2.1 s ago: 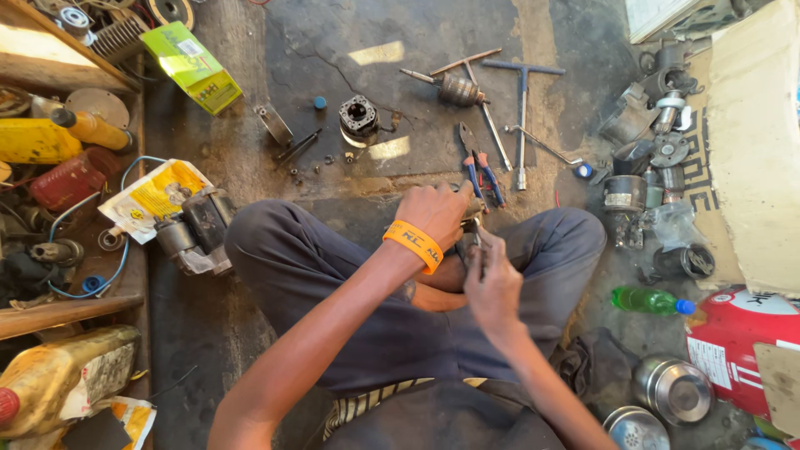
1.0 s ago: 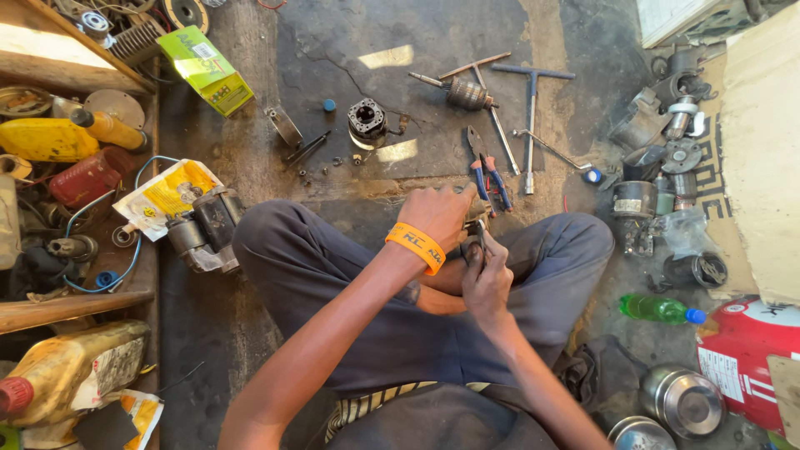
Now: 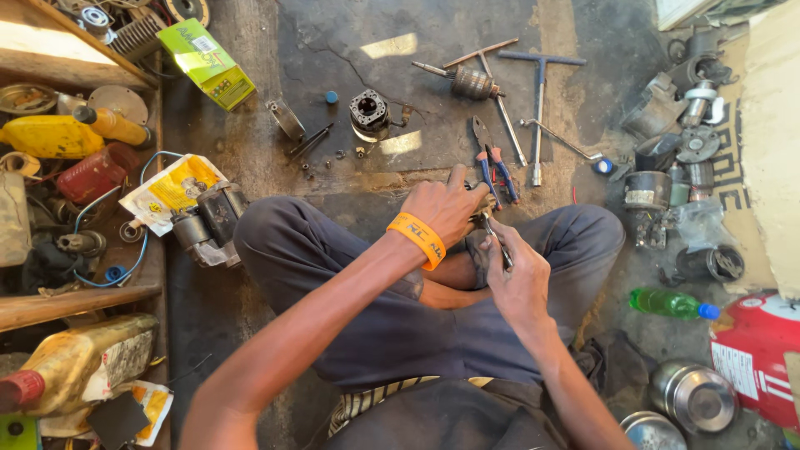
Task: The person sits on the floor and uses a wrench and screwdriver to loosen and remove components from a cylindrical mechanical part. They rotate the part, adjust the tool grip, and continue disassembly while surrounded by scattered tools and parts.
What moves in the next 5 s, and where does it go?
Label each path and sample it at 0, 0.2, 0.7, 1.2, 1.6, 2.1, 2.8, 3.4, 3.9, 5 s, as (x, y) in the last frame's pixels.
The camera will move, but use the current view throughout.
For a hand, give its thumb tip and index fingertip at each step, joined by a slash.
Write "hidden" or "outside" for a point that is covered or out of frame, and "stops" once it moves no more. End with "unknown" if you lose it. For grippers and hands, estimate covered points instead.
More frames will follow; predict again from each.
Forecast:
small silver wrench: (496, 240) (487, 234) (514, 224) (510, 259) (504, 253) (497, 224) (634, 258) (510, 182) (454, 147) (488, 168)
starter motor metal housing: (475, 212) (475, 212) (477, 214) (476, 212) (476, 212) (479, 211) (480, 210) (466, 201) (419, 209) (443, 227)
left hand: (471, 223)/(478, 191) (464, 219)/(476, 191) (452, 216)/(478, 183) (454, 212)/(477, 182) (455, 211)/(478, 181) (459, 212)/(482, 185) (457, 213)/(484, 180) (472, 217)/(487, 176) (453, 238)/(436, 176) (464, 257)/(434, 191)
right hand: (492, 242)/(493, 221) (489, 243)/(495, 222) (519, 231)/(510, 210) (522, 266)/(505, 239) (517, 264)/(504, 233) (517, 258)/(505, 218) (633, 253)/(631, 247) (507, 187)/(506, 175) (446, 152)/(452, 144) (449, 233)/(445, 190)

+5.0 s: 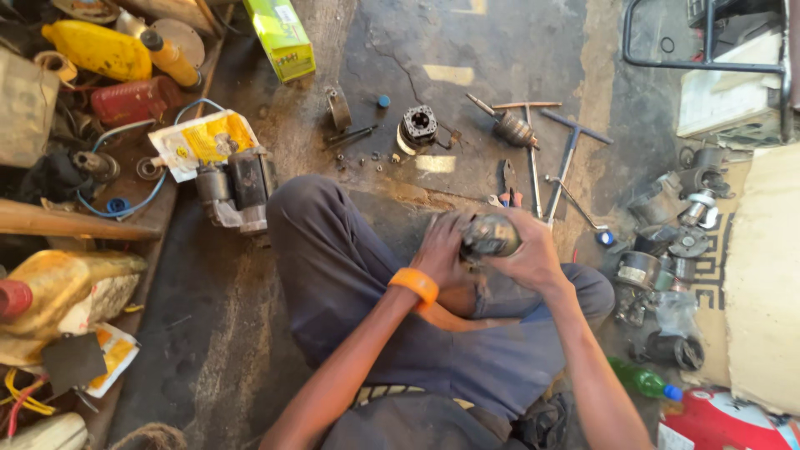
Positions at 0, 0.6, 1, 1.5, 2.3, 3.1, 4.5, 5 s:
starter motor metal housing: (472, 245) (511, 224) (485, 234) (487, 234) (488, 235) (487, 240) (495, 240) (487, 241)
olive cylindrical solenoid: (495, 234) (592, 231) (553, 238) (628, 265) (504, 198) (501, 209) stops
small metal plunger: hidden hidden hidden (539, 240) (538, 239) (540, 239) (579, 216) (646, 250)
left hand: (479, 279)/(471, 209) (494, 240)/(516, 184) (476, 257)/(482, 203) (476, 259)/(483, 202) (474, 266)/(483, 204) stops
right hand: (480, 252)/(488, 211) (549, 236)/(574, 212) (511, 252)/(528, 222) (656, 271)/(616, 257) (501, 218)/(508, 193) (540, 268)/(553, 236) (577, 225)/(587, 209) (607, 265)/(633, 252)

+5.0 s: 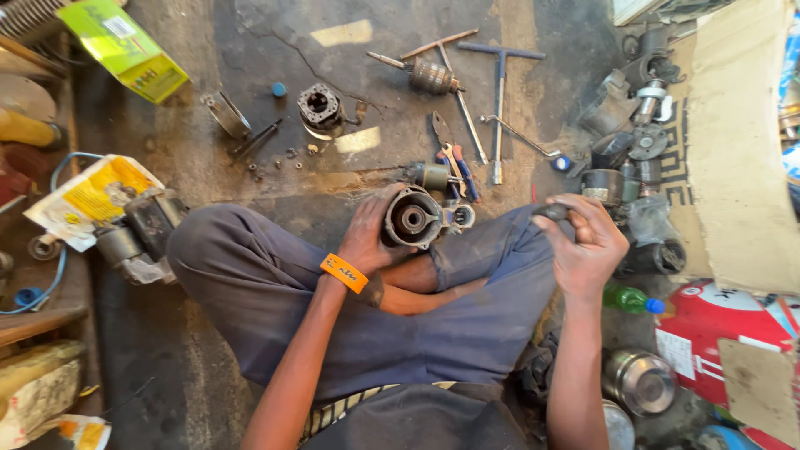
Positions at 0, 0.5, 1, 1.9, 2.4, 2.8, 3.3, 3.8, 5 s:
olive cylindrical solenoid: (430, 175) (430, 175) (430, 175) (425, 167) (464, 221) (413, 229) (368, 219) (337, 183) (330, 160)
small metal plunger: (551, 212) (576, 229) (516, 190) (370, 135) stops
left hand: (417, 248)/(402, 184) (419, 247)/(400, 182) (418, 245)/(399, 181) (417, 242)/(399, 179) (468, 233)/(461, 169) (422, 230)/(419, 181) (384, 221)/(382, 180) (367, 198)/(334, 168) (342, 178)/(310, 157)
right hand: (536, 217)/(558, 196) (600, 224)/(571, 219) (521, 189)/(510, 187) (427, 185)/(429, 147) (442, 236)/(485, 189) (426, 261)/(439, 228) (387, 249)/(393, 216) (419, 194)/(426, 177) (586, 311)/(585, 303)

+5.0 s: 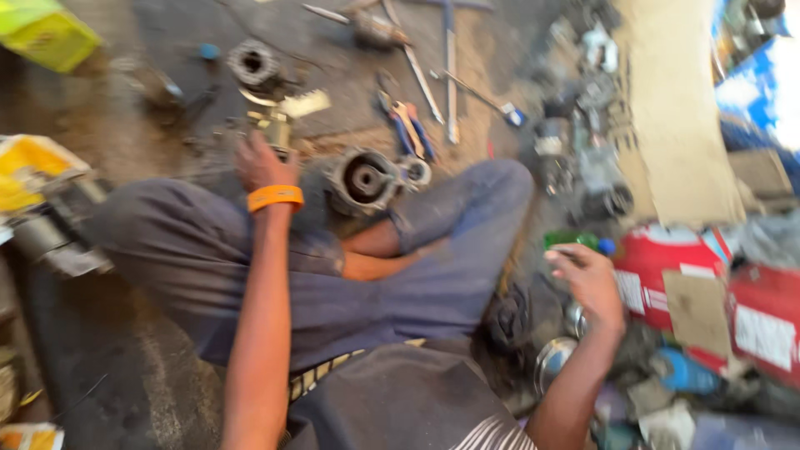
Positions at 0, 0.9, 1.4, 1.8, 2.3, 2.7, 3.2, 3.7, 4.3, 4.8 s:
starter motor metal housing: (366, 181) (375, 188) (384, 187) (384, 181) (385, 177) (385, 175) (389, 174) (363, 192) (357, 196) (353, 195)
olive cylindrical solenoid: (279, 132) (248, 144) stops
left hand: (296, 152)/(258, 132) (384, 194)/(372, 166) (378, 202)/(377, 178) (381, 194)/(380, 173) (403, 196)/(383, 179) (400, 190)/(388, 179) (401, 187)/(384, 166) (395, 178)/(401, 173) (401, 177)/(412, 169) (395, 181)/(396, 174)
right hand: (554, 260)/(552, 253) (504, 311)/(509, 298) (425, 185)/(432, 171) (430, 168)/(413, 174) (426, 166)/(415, 173) (427, 162)/(414, 168) (422, 157)/(416, 173) (417, 164)/(409, 166) (409, 174)/(407, 173) (408, 172)/(407, 172)

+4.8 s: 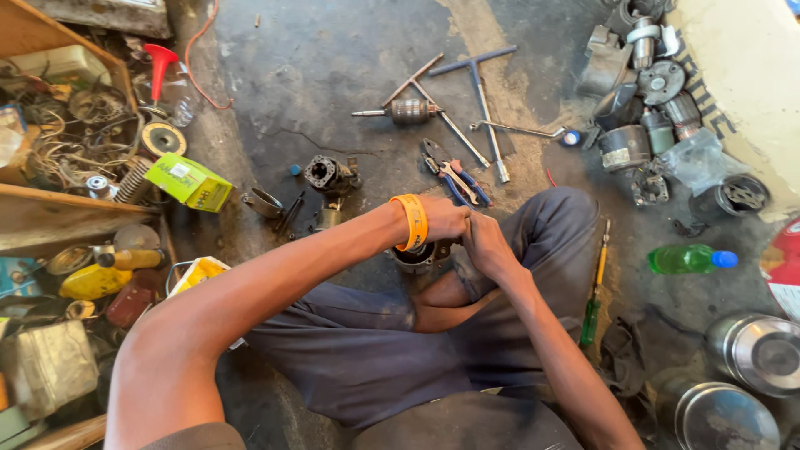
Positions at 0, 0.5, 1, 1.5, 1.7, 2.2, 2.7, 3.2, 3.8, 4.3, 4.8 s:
starter motor metal housing: (418, 251) (438, 236) (447, 243) (433, 252) (415, 249) (415, 249) (415, 249) (437, 243) stops
green and yellow screwdriver: (596, 285) (604, 289) (608, 267) (563, 307) (571, 333) (504, 356) (518, 299) (513, 289) (520, 283) (521, 276) (533, 293)
left hand: (454, 232)/(456, 225) (445, 261)/(435, 217) (426, 264)/(452, 231) (447, 275)/(441, 239) (487, 331)/(488, 301) (488, 368)/(496, 355) (434, 292)/(419, 232) (448, 270)/(437, 214) stops
right hand: (460, 223)/(460, 222) (589, 329)/(617, 316) (654, 308)/(653, 284) (617, 337)/(610, 313) (619, 356)/(605, 340) (554, 362)/(530, 364) (542, 326)/(539, 296) (535, 310)/(530, 283) (538, 297)/(538, 277) (540, 294)/(538, 274) (558, 312)/(562, 282)

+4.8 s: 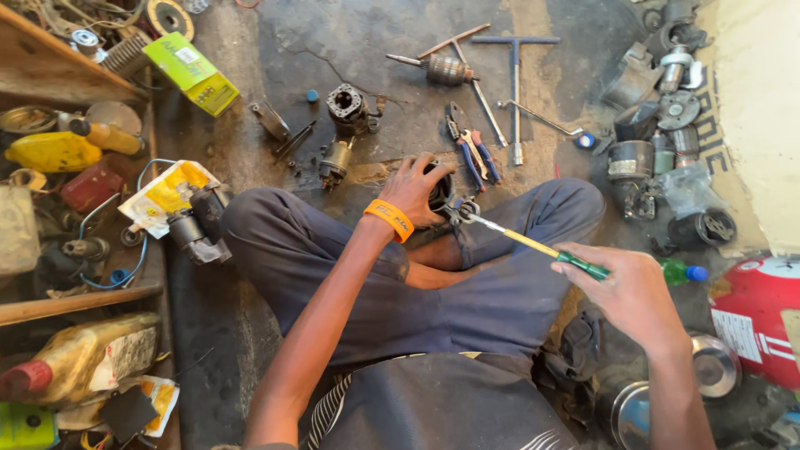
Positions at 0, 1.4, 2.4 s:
small fork lever with blue pivot: hidden (458, 187) (453, 225)
left hand: (444, 220)/(453, 166) (468, 168)/(454, 173) (444, 229)/(440, 217)
right hand: (559, 270)/(565, 246) (558, 323)/(565, 313) (461, 228)/(465, 200)

